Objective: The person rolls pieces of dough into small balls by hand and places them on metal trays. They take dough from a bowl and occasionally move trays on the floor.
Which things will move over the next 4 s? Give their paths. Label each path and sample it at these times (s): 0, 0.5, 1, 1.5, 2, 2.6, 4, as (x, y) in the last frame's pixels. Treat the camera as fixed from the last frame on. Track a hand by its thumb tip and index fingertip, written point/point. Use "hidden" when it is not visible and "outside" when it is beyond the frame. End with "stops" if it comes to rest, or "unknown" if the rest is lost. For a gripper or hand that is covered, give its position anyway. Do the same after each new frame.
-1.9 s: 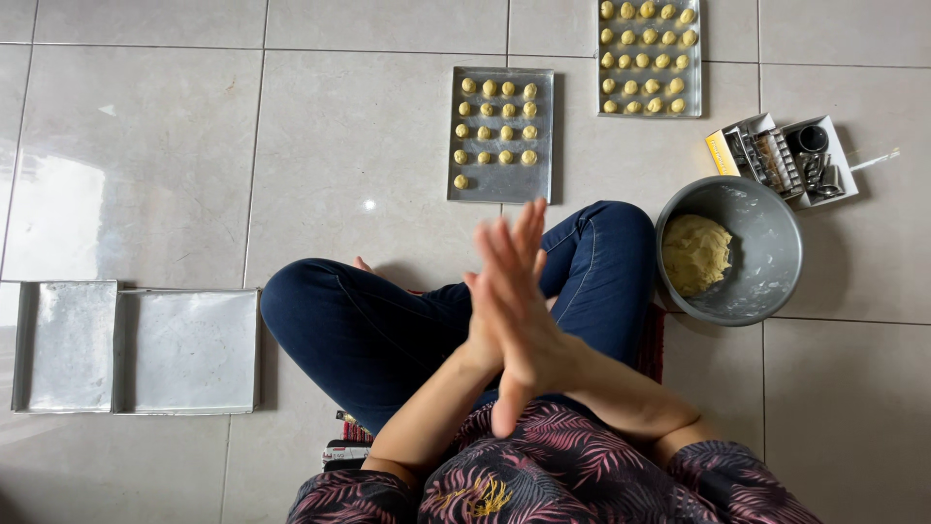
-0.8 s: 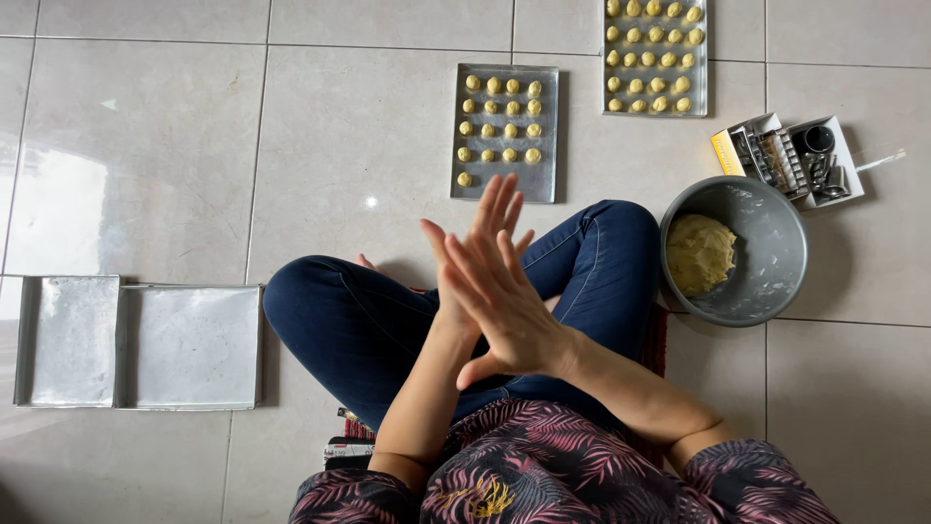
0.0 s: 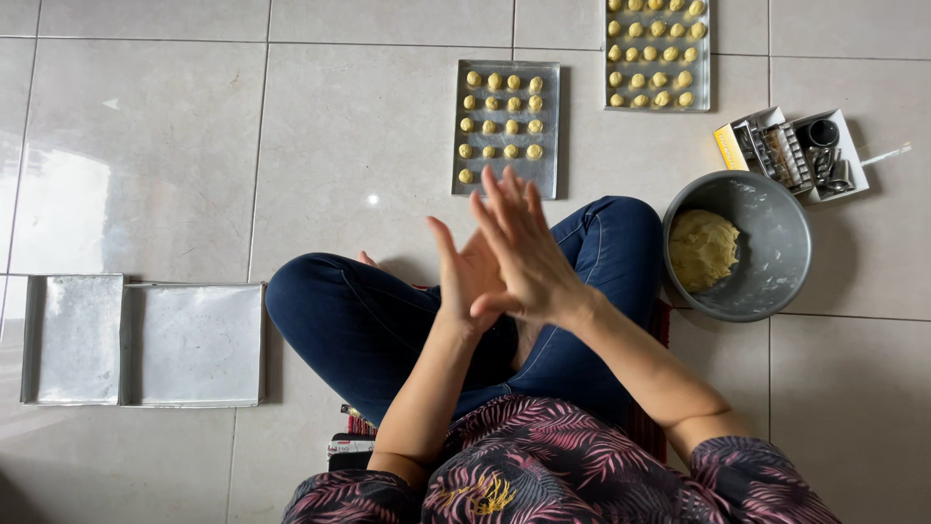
small yellow dough ball: hidden hidden hidden hidden (498, 251) (476, 254) (486, 180)
left hand: (425, 219)/(510, 186) (438, 212)/(523, 183) (421, 211)/(508, 177) (423, 254)/(458, 168) (433, 184)/(523, 149) (420, 213)/(490, 188) (401, 219)/(446, 193)
right hand: (467, 337)/(459, 207) (448, 351)/(434, 219) (454, 342)/(438, 225) (466, 283)/(469, 168) (501, 291)/(491, 254) (478, 259)/(474, 244) (500, 205)/(485, 180)

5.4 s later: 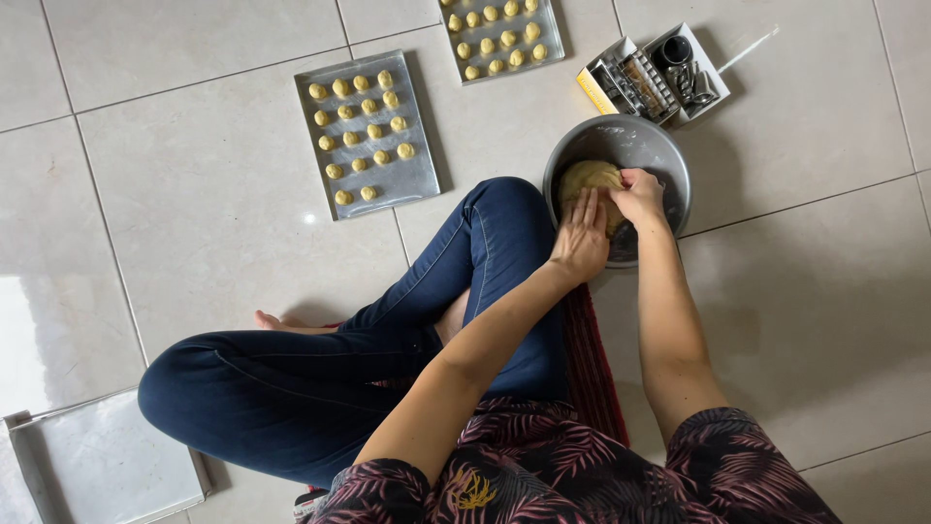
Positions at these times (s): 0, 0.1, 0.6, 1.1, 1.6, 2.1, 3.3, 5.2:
left hand: (610, 234)/(606, 199) (612, 238)/(603, 203) (610, 233)/(597, 210) (605, 232)/(593, 206) (605, 232)/(591, 207) (599, 229)/(592, 204) (604, 233)/(593, 205) (269, 329)/(316, 235)
right hand: (607, 186)/(622, 169) (605, 184)/(617, 172) (602, 169)/(618, 166) (601, 167)/(610, 164) (613, 170)/(608, 165) (605, 180)/(614, 171) (610, 178)/(608, 173) (325, 468)/(270, 362)

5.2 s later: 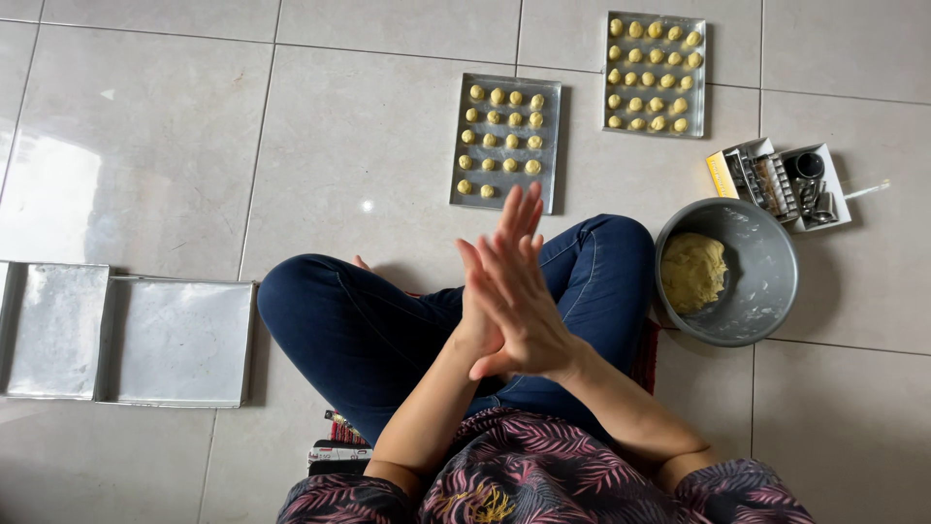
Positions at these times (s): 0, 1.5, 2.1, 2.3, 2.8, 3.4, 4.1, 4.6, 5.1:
left hand: (465, 247)/(523, 187) (449, 289)/(503, 189) (463, 286)/(516, 191) (418, 277)/(472, 172) (462, 297)/(506, 194) (422, 292)/(460, 178) (419, 267)/(466, 180) (449, 288)/(503, 195) (448, 274)/(494, 184)
right hand: (461, 388)/(458, 275) (520, 378)/(519, 212) (505, 363)/(503, 206) (480, 404)/(473, 256) (503, 367)/(501, 211) (483, 380)/(481, 236) (473, 375)/(476, 237) (507, 349)/(524, 203) (485, 375)/(506, 231)

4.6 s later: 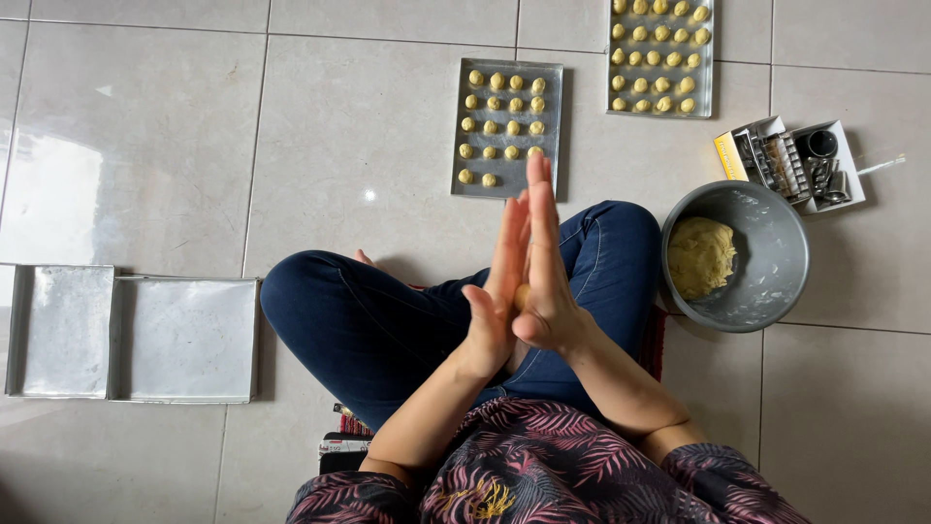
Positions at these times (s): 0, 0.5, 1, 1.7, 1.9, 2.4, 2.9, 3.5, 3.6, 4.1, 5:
small yellow dough ball: (521, 297) hidden hidden hidden (525, 301) (512, 297) (498, 294) (500, 283) (501, 281) hidden hidden
left hand: (452, 287)/(506, 188) (451, 272)/(497, 177) (435, 272)/(481, 172) (431, 282)/(490, 175) (462, 295)/(516, 193) (445, 280)/(499, 187) (436, 270)/(485, 181) (444, 248)/(481, 177) (442, 255)/(489, 179) (457, 265)/(488, 183) (426, 232)/(478, 175)
right hand: (513, 347)/(527, 197) (490, 373)/(510, 226) (489, 366)/(499, 231) (489, 401)/(499, 253) (514, 348)/(527, 202) (506, 384)/(509, 235) (494, 361)/(495, 225) (473, 373)/(470, 235) (490, 328)/(494, 197) (477, 330)/(482, 206) (463, 336)/(467, 216)

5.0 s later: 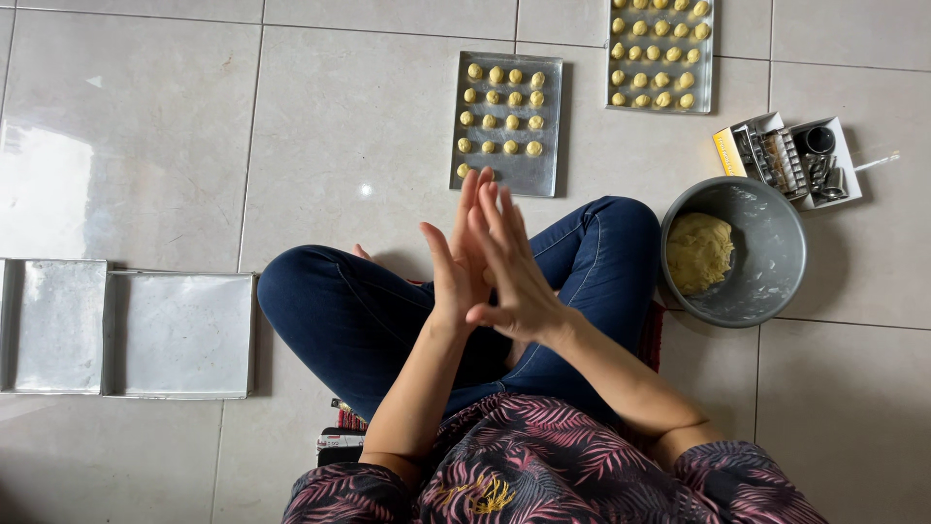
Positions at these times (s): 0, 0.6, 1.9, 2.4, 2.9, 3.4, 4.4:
small yellow dough ball: hidden hidden (501, 247) (529, 174) (520, 180) (517, 179) (511, 180)
left hand: (425, 231)/(477, 174) (443, 239)/(495, 187) (432, 207)/(497, 183) (400, 214)/(449, 185) (402, 214)/(449, 185) (399, 216)/(445, 187) (639, 256)/(650, 233)
right hand: (463, 335)/(467, 215) (459, 355)/(458, 228) (490, 249)/(489, 226) (517, 177)/(516, 162) (519, 183)/(517, 156) (522, 209)/(513, 174) (705, 247)/(740, 230)

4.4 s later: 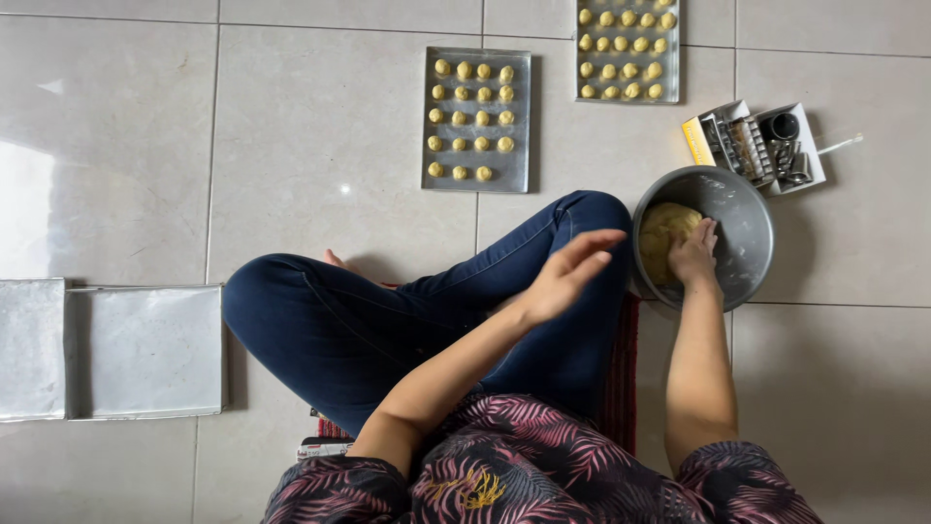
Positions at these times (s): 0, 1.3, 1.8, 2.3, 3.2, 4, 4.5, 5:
small piece of yellow dough: hidden hidden (698, 246) (696, 249) (700, 255) (682, 270) (631, 301) (546, 354)
left hand: (608, 253)/(618, 228) (677, 251)/(677, 225) (680, 253)/(680, 222) (679, 245)/(676, 221) (674, 248)/(673, 219) (682, 210)/(715, 215) (539, 244)/(545, 200) (509, 309)/(571, 230)
right hand: (678, 236)/(710, 218) (691, 238)/(701, 235) (696, 244)/(700, 240) (692, 246)/(697, 246) (689, 252)/(696, 251) (686, 278)/(698, 259) (531, 301)/(540, 263) (523, 379)/(542, 286)

